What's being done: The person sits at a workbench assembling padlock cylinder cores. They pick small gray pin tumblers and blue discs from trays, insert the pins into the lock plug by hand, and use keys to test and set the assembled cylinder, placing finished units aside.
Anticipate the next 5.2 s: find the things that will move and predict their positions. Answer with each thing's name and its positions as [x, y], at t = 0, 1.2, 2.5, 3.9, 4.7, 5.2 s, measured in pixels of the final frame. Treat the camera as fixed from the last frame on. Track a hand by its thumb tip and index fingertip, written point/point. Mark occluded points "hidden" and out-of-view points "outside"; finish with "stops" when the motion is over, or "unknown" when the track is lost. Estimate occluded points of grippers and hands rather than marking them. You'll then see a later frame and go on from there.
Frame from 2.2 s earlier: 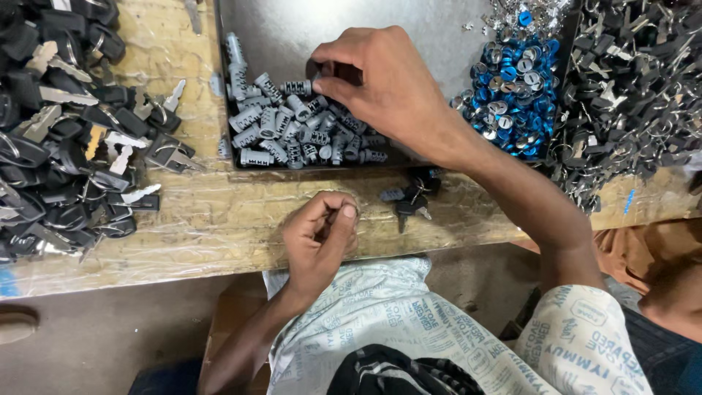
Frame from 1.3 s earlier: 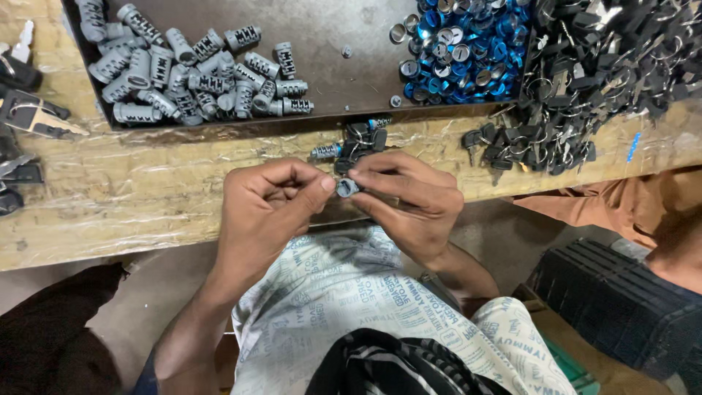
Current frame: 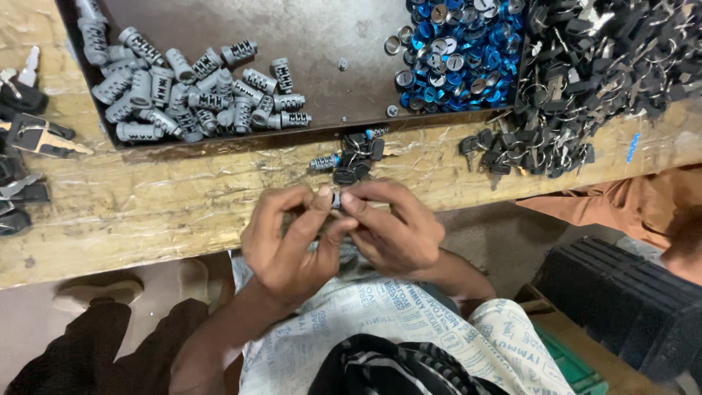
bunch of black-headed keys with lock cylinders: [356, 158] [356, 158] [356, 158] [345, 169] [335, 171] [342, 167]
gray lock cylinder plug: [337, 200] [293, 178] [326, 227] [315, 200] [311, 172] [303, 167]
blue keyhole cap: hidden [345, 9] [326, 225] [317, 200] [314, 172] [310, 167]
left hand: [353, 210]/[328, 191] [287, 174]/[289, 167] [329, 219]/[334, 210] [316, 198]/[313, 182] [299, 185]/[313, 156] [325, 183]/[322, 164]
right hand: [341, 207]/[345, 192] [342, 17]/[355, 11] [349, 240]/[337, 222] [339, 185]/[345, 183] [332, 167]/[332, 148] [411, 40]/[405, 34]

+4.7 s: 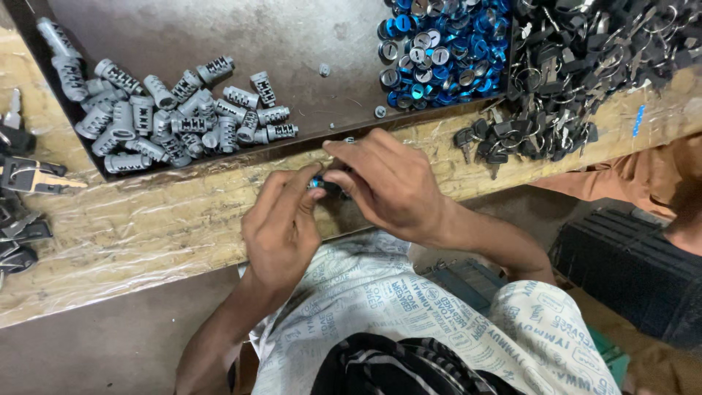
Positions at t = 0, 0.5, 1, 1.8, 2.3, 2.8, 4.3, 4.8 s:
gray lock cylinder plug: [313, 184] [304, 181] [295, 176] hidden hidden hidden hidden hidden
tiny silver lock shutter: hidden hidden hidden hidden hidden hidden [329, 188] [292, 188]
left hand: [302, 198]/[313, 168] [328, 194]/[323, 176] [283, 176]/[281, 165] [292, 176]/[295, 174] [293, 184]/[293, 183] [289, 184]/[290, 184] [320, 183]/[322, 183] [283, 185]/[285, 186]
right hand: [333, 178]/[331, 160] [401, 43]/[394, 39] outside unknown

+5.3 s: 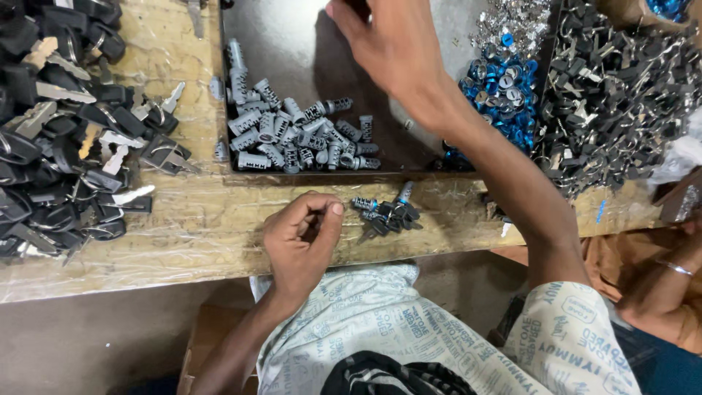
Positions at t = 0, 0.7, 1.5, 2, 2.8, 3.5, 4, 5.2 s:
gray lock cylinder plug: hidden hidden hidden [255, 12] [390, 231] [393, 243] [394, 237] [339, 219]
tiny silver lock shutter: [342, 205] [378, 237] [351, 214] [345, 203] [380, 232] [389, 236] hidden hidden
left hand: [338, 206]/[338, 207] [361, 235]/[375, 239] [344, 216]/[347, 214] [340, 206]/[344, 212] [367, 226]/[376, 243] [384, 240]/[380, 247] [391, 229]/[386, 223] [339, 220]/[335, 206]

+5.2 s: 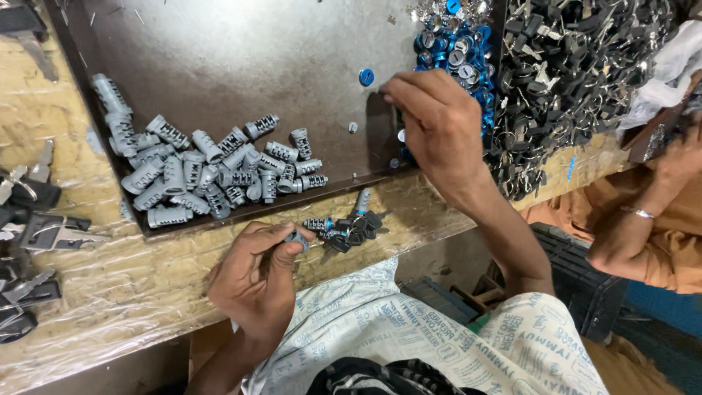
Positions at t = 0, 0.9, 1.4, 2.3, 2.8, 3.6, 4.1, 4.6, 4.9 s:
bunch of black-headed keys with lock cylinders: [351, 229] [351, 229] [351, 229] [350, 224] [348, 215] [353, 231] stops
gray lock cylinder plug: [296, 238] [370, 311] [342, 303] [303, 250] [332, 235] [330, 228] stops
blue keyhole cap: [366, 77] [367, 308] [337, 299] [304, 248] hidden hidden [335, 232] stops
left hand: [297, 239]/[289, 226] [355, 304]/[345, 295] [333, 290]/[333, 277] [287, 253]/[296, 239] [316, 240]/[322, 223] [321, 237]/[318, 219] [304, 219]/[307, 214] [318, 229]/[315, 226] [296, 228]/[304, 228]
right hand: [394, 98]/[390, 87] [370, 312]/[369, 295] [347, 299]/[343, 289] [325, 245]/[345, 234] [343, 239]/[350, 241] [361, 187]/[357, 186] [339, 28]/[342, 14] [355, 1]/outside [371, 127]/[367, 129]

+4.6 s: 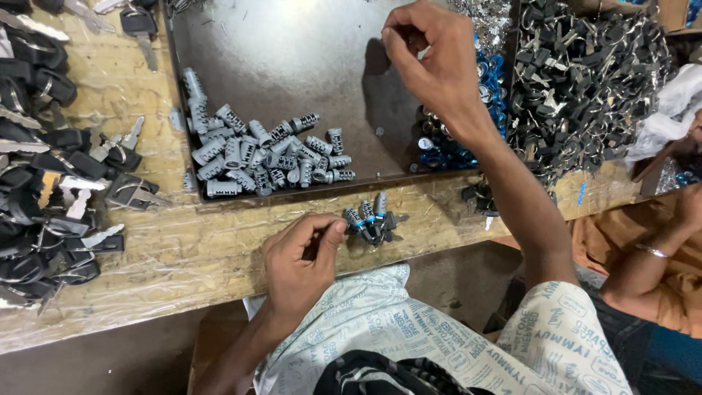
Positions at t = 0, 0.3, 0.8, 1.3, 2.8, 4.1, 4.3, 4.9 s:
gray lock cylinder plug: [304, 122] [304, 122] [304, 122] [304, 122] [304, 122] [304, 122] [327, 100] [386, 217]
tiny silver lock shutter: hidden [379, 133] [370, 244] [370, 238] [366, 216] [307, 221] [322, 218] [372, 206]
left hand: [340, 225]/[338, 223] [322, 220]/[328, 222] [361, 244]/[363, 244] [370, 247]/[366, 243] [352, 213]/[363, 215] [299, 220]/[308, 226] [284, 219]/[297, 224] [366, 215]/[367, 225]
right hand: [387, 30]/[388, 30] [396, 131]/[392, 134] [383, 244]/[377, 240] [378, 245]/[374, 240] [371, 224]/[385, 221] [318, 132]/[317, 101] [329, 118]/[322, 92] [380, 228]/[390, 203]

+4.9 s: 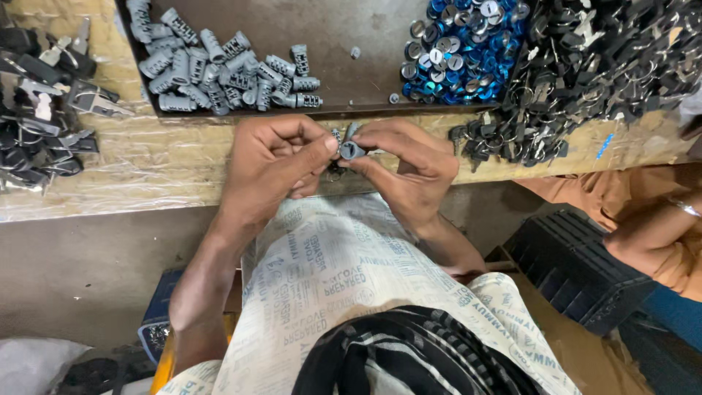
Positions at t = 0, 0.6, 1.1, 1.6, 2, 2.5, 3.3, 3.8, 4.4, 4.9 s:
gray lock cylinder plug: [350, 150] [352, 161] [313, 151] [291, 150] [291, 149] [318, 161] [289, 158] [269, 199] [288, 160] [327, 196]
blue keyhole cap: hidden hidden hidden hidden [379, 22] [378, 90] [358, 14] [358, 14] [367, 20] [333, 189]
small gray fragment: [355, 53] [355, 53] [355, 53] [355, 53] [355, 53] [355, 53] [346, 65] [215, 149] hidden hidden
left hand: [329, 146]/[330, 155] [338, 153]/[329, 159] [305, 145]/[304, 136] [286, 146]/[286, 138] [289, 145]/[289, 137] [317, 156]/[316, 147] [284, 151]/[282, 145] [263, 198]/[259, 189] [286, 157]/[284, 148] [322, 195]/[321, 183]
right hand: [348, 160]/[360, 135] [348, 173]/[357, 149] [314, 176]/[325, 149] outside [412, 48]/[407, 24] [382, 96]/[389, 96] [350, 73]/[356, 55] [248, 164]/[242, 145] [365, 33]/[368, 21] [334, 194]/[337, 178]

